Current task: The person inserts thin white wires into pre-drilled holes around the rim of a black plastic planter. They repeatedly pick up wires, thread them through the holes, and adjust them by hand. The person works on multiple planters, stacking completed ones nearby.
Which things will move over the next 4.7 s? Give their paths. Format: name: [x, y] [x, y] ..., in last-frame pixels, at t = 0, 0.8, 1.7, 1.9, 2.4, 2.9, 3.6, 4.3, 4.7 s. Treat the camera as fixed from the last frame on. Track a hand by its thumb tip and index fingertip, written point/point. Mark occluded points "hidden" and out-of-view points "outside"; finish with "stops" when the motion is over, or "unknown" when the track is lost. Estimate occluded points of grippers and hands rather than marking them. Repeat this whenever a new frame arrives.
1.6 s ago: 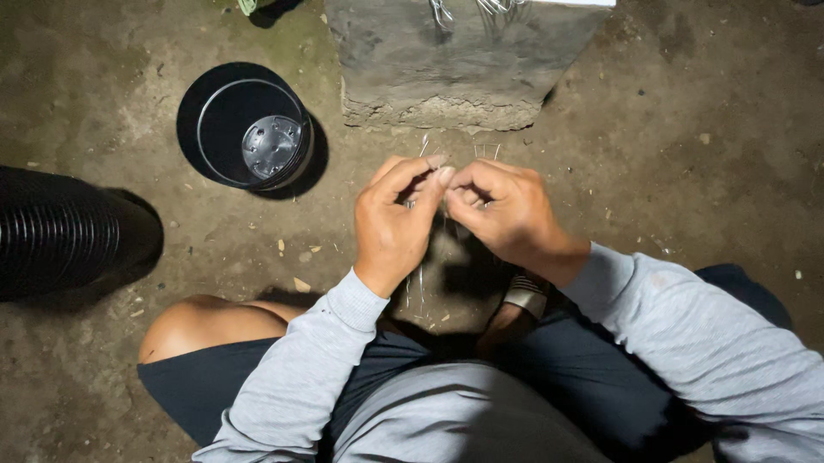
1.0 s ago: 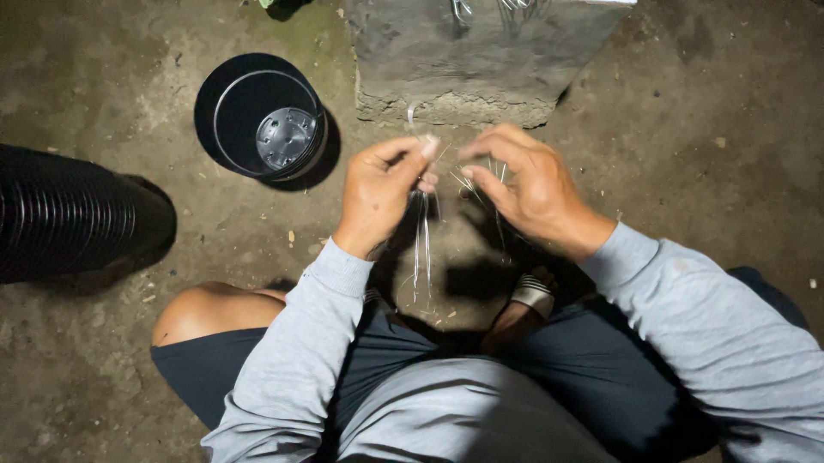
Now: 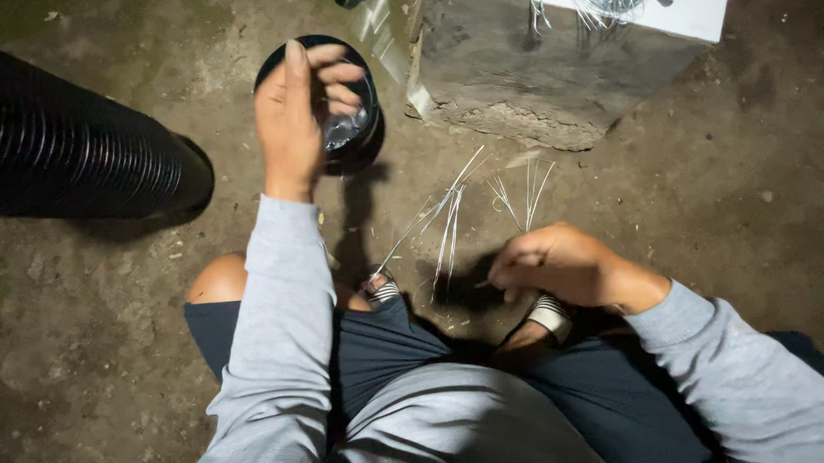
black plastic planter: [328, 103] [328, 103] [326, 106] [325, 105] [347, 77] [543, 196] [530, 191] [522, 167] [532, 232]
thin white wire hanger: [431, 129] [577, 111] [624, 95] [621, 94] [670, 82] [646, 126] [593, 120] [551, 131] [519, 102]
left hand: [311, 60]/[336, 58] [352, 147]/[343, 144] [349, 150]/[346, 149] [351, 152]/[348, 154] [342, 91]/[336, 87] [465, 179]/[468, 174] [471, 198]/[472, 187] [491, 221]/[496, 210] [498, 212]/[504, 196]
right hand: [503, 278]/[495, 281] [517, 230]/[513, 230] [557, 189]/[552, 188] [554, 189]/[549, 190] [577, 171]/[573, 176] [572, 170]/[574, 171] [548, 179]/[557, 179] [545, 204]/[552, 201] [517, 215]/[526, 211]

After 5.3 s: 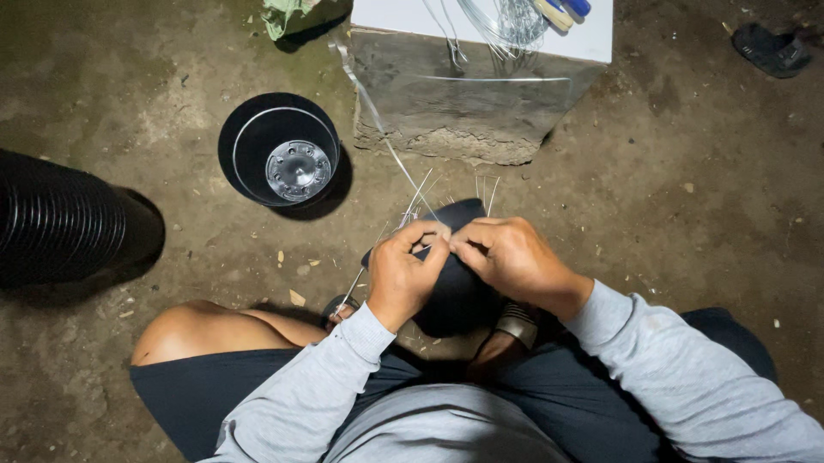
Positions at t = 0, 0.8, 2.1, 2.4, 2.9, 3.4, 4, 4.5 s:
black plastic planter: [444, 270] [433, 224] [431, 241] [441, 259] [441, 284] [428, 270] [400, 238] [376, 235]
thin white wire hanger: [393, 152] [432, 107] [453, 125] [468, 124] [484, 108] [440, 98] [392, 89] [391, 80]
left hand: [441, 236]/[443, 230] [447, 256]/[448, 255] [445, 235]/[443, 234] [456, 250]/[456, 242] [452, 245]/[450, 239] [426, 220]/[426, 217] [395, 196]/[392, 198] [357, 181]/[354, 188]
right hand: [456, 247]/[459, 242] [453, 260]/[462, 248] [452, 257]/[456, 253] [457, 253]/[467, 246] [459, 276]/[458, 268] [469, 248]/[456, 233] [502, 189]/[499, 178] [521, 196]/[521, 192]

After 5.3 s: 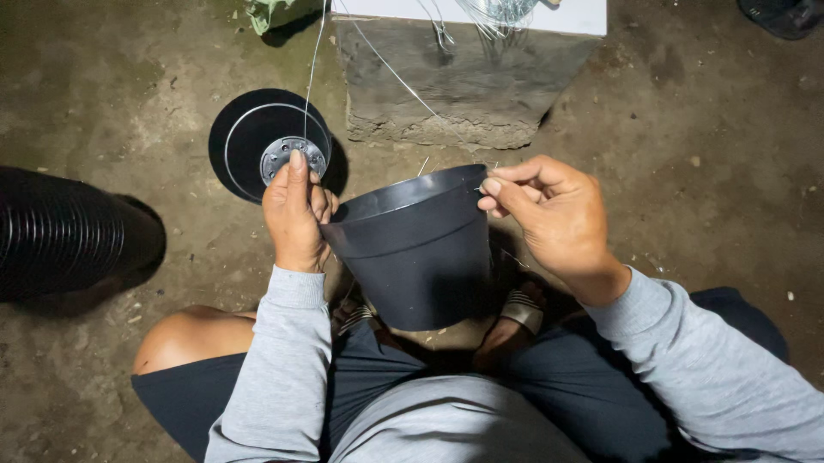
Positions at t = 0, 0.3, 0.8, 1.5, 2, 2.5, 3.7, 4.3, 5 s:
black plastic planter: [412, 247] [412, 248] [413, 244] [417, 237] [412, 244] [395, 239] [418, 202] [411, 213] [407, 208]
thin white wire hanger: [348, 51] [349, 54] [350, 57] [349, 53] [351, 60] [353, 61] [373, 126] [371, 138] [398, 157]
left hand: [291, 156]/[313, 182] [292, 155]/[314, 184] [295, 158]/[315, 187] [302, 163]/[320, 193] [318, 173]/[331, 201] [302, 169]/[313, 197] [436, 234]/[430, 224] [431, 248]/[429, 241] [434, 255]/[432, 249]
right hand: [495, 185]/[492, 176] [490, 188]/[487, 180] [492, 184]/[489, 178] [492, 176]/[490, 173] [478, 185]/[475, 181] [472, 201]/[469, 204] [447, 250]/[456, 232] [449, 261]/[452, 243] [446, 257]/[451, 247]

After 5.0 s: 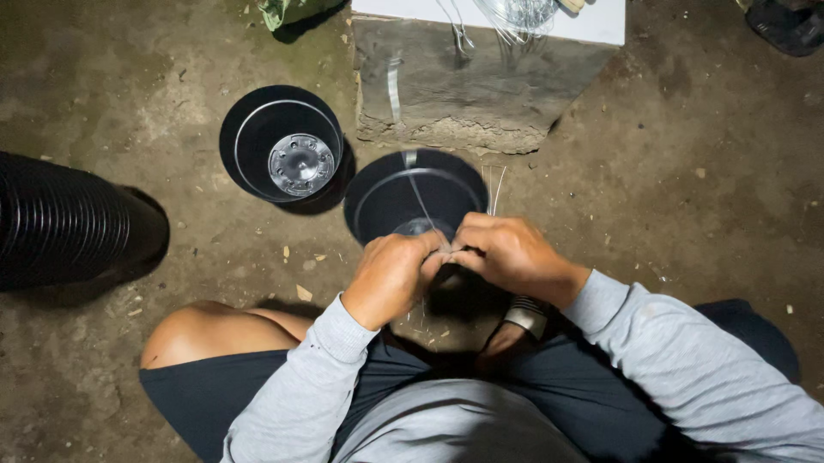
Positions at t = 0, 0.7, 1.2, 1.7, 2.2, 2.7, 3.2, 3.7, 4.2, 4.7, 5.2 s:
black plastic planter: [416, 210] [426, 191] [443, 248] [436, 252] [424, 256] [428, 265] [430, 273] [431, 276] [427, 251] [443, 264] [487, 207]
thin white wire hanger: [409, 157] [376, 145] [402, 137] [383, 142] [401, 145] [398, 150] [415, 146] [421, 144] [424, 136] [503, 155] [545, 157]
left hand: [442, 258]/[440, 252] [443, 239]/[438, 229] [456, 241]/[449, 229] [444, 234]/[448, 231] [446, 228]/[444, 232] [448, 228]/[443, 236] [453, 232]/[448, 236] [453, 233]/[445, 237] [445, 225]/[437, 231] [449, 261]/[443, 259] [420, 227]/[385, 159]
right hand: [454, 261]/[460, 251] [458, 244]/[462, 229] [466, 236]/[463, 228] [464, 244]/[465, 239] [468, 248]/[466, 251] [466, 249]/[466, 250] [471, 254]/[465, 255] [468, 268]/[456, 263] [446, 268]/[453, 260] [575, 99]/[561, 85] [568, 127]/[566, 133]

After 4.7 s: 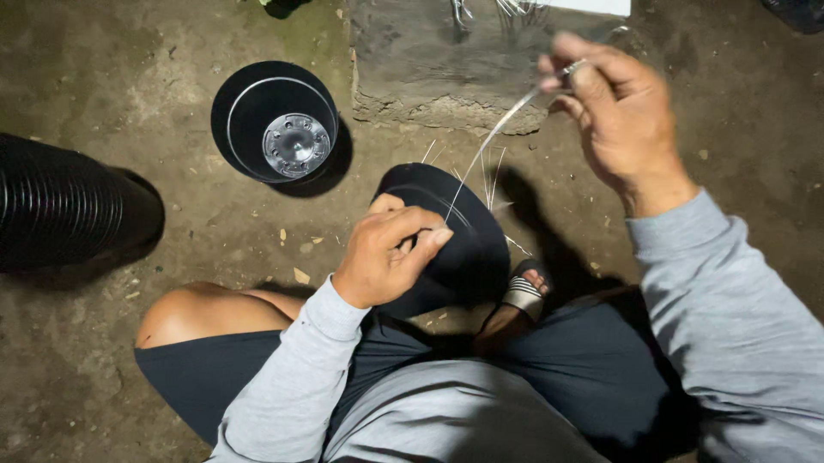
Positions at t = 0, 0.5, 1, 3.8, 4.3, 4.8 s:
black plastic planter: [440, 239] [484, 177] [497, 206] hidden hidden hidden
thin white wire hanger: [502, 125] [545, 122] [601, 122] hidden hidden hidden
thin white wire hanger: hidden hidden hidden [366, 208] [366, 208] [357, 188]
left hand: [446, 236]/[440, 234] [418, 204]/[381, 133] [419, 204]/[419, 166] unknown
right hand: [579, 63]/[564, 50] [570, 88]/[568, 96] [635, 58]/[640, 71] [491, 179]/[487, 162] [381, 277]/[381, 271] [354, 186]/[362, 181]

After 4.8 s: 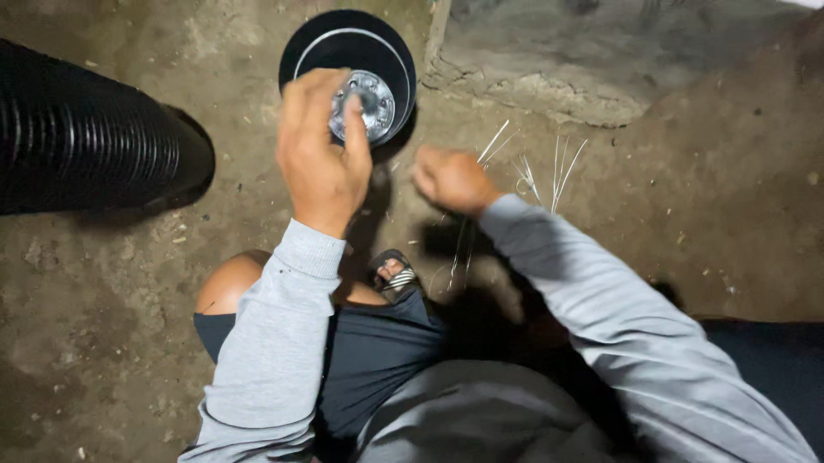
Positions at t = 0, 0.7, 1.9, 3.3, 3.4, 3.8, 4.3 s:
thin white wire hanger: [431, 193] [489, 279] outside [566, 264] [555, 176] [693, 147] [675, 81]
left hand: [351, 104]/[347, 81] [463, 150]/[462, 127] [642, 240]/[647, 200] [449, 65]/[472, 41] [429, 72]/[450, 42] [381, 141]/[376, 140] [403, 141]/[386, 132]
right hand: [413, 176]/[422, 171] [471, 170]/[469, 182] [703, 284]/[683, 295] [560, 332]/[562, 340] [557, 324]/[549, 325] [559, 248]/[554, 236] [531, 252]/[527, 238]

